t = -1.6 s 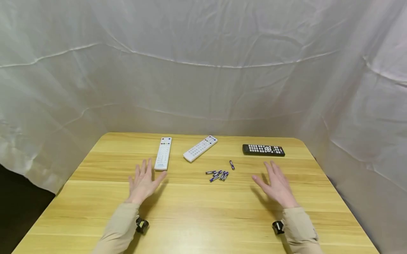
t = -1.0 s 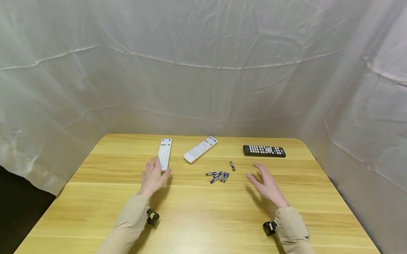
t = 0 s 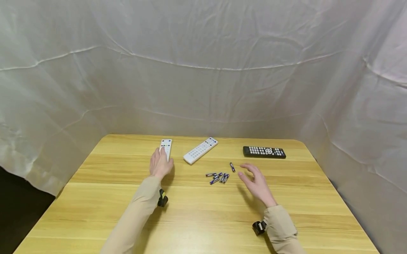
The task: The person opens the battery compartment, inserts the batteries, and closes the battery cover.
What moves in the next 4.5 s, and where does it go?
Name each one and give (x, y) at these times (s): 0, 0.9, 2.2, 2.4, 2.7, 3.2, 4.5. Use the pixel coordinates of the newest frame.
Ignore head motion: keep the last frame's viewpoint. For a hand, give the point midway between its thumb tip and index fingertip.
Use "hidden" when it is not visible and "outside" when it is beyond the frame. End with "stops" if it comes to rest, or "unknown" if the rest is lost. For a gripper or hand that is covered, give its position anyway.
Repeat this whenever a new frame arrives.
white remote control: (166, 150) (167, 148) (168, 148) (169, 151) (171, 155) (175, 161) (185, 166)
left hand: (168, 152) (169, 148) (168, 148) (169, 147) (170, 147) (173, 150) (183, 158)

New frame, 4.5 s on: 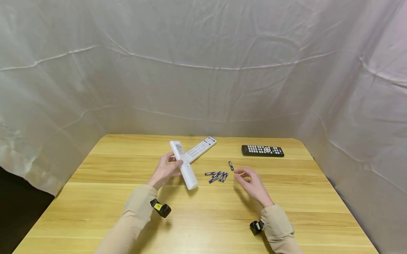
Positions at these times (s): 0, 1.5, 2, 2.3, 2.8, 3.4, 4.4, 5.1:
white remote control: (184, 165) (199, 171) (202, 173) (203, 174) (204, 175) stops
white battery cover: (189, 178) (205, 185) (209, 187) (209, 187) stops
left hand: (181, 157) (193, 163) (197, 165) (198, 166) (199, 167) stops
right hand: (236, 174) (215, 182) (208, 182) (208, 182) (208, 184) stops

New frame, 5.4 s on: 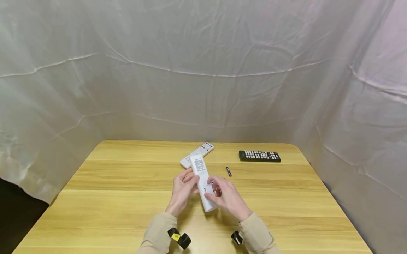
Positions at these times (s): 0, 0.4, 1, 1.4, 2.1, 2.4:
white battery cover: (210, 192) (210, 191) (211, 192) (214, 190) (230, 186) (236, 185)
left hand: (198, 173) (197, 173) (195, 173) (194, 173) (191, 173) (189, 172)
right hand: (207, 191) (208, 191) (209, 189) (213, 187) (229, 183) (235, 181)

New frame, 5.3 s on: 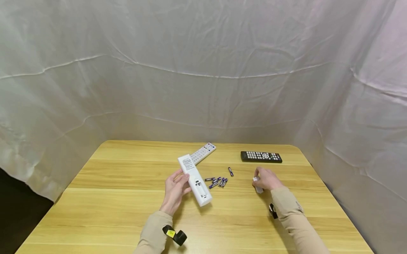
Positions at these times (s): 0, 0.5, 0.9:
right hand: (256, 181) (245, 173) (232, 167)

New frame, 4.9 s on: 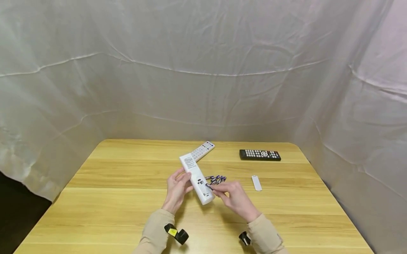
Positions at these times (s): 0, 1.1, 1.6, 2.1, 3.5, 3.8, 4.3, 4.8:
right hand: (213, 190) (209, 193) (209, 194) (210, 196) (212, 198) (212, 197) (213, 197) (223, 185)

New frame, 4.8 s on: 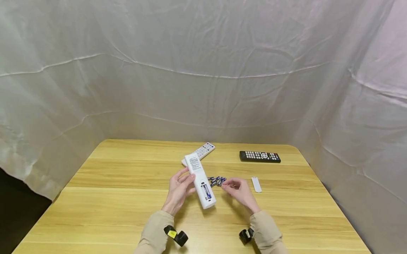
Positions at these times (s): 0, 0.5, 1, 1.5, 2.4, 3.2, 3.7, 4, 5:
blue and silver battery: (224, 181) (224, 181) (223, 182) (223, 181) (224, 183) (225, 183) (225, 178) (224, 177) (213, 179)
right hand: (223, 186) (227, 181) (226, 178) (225, 179) (225, 182) (225, 182) (225, 177) (225, 177) (216, 180)

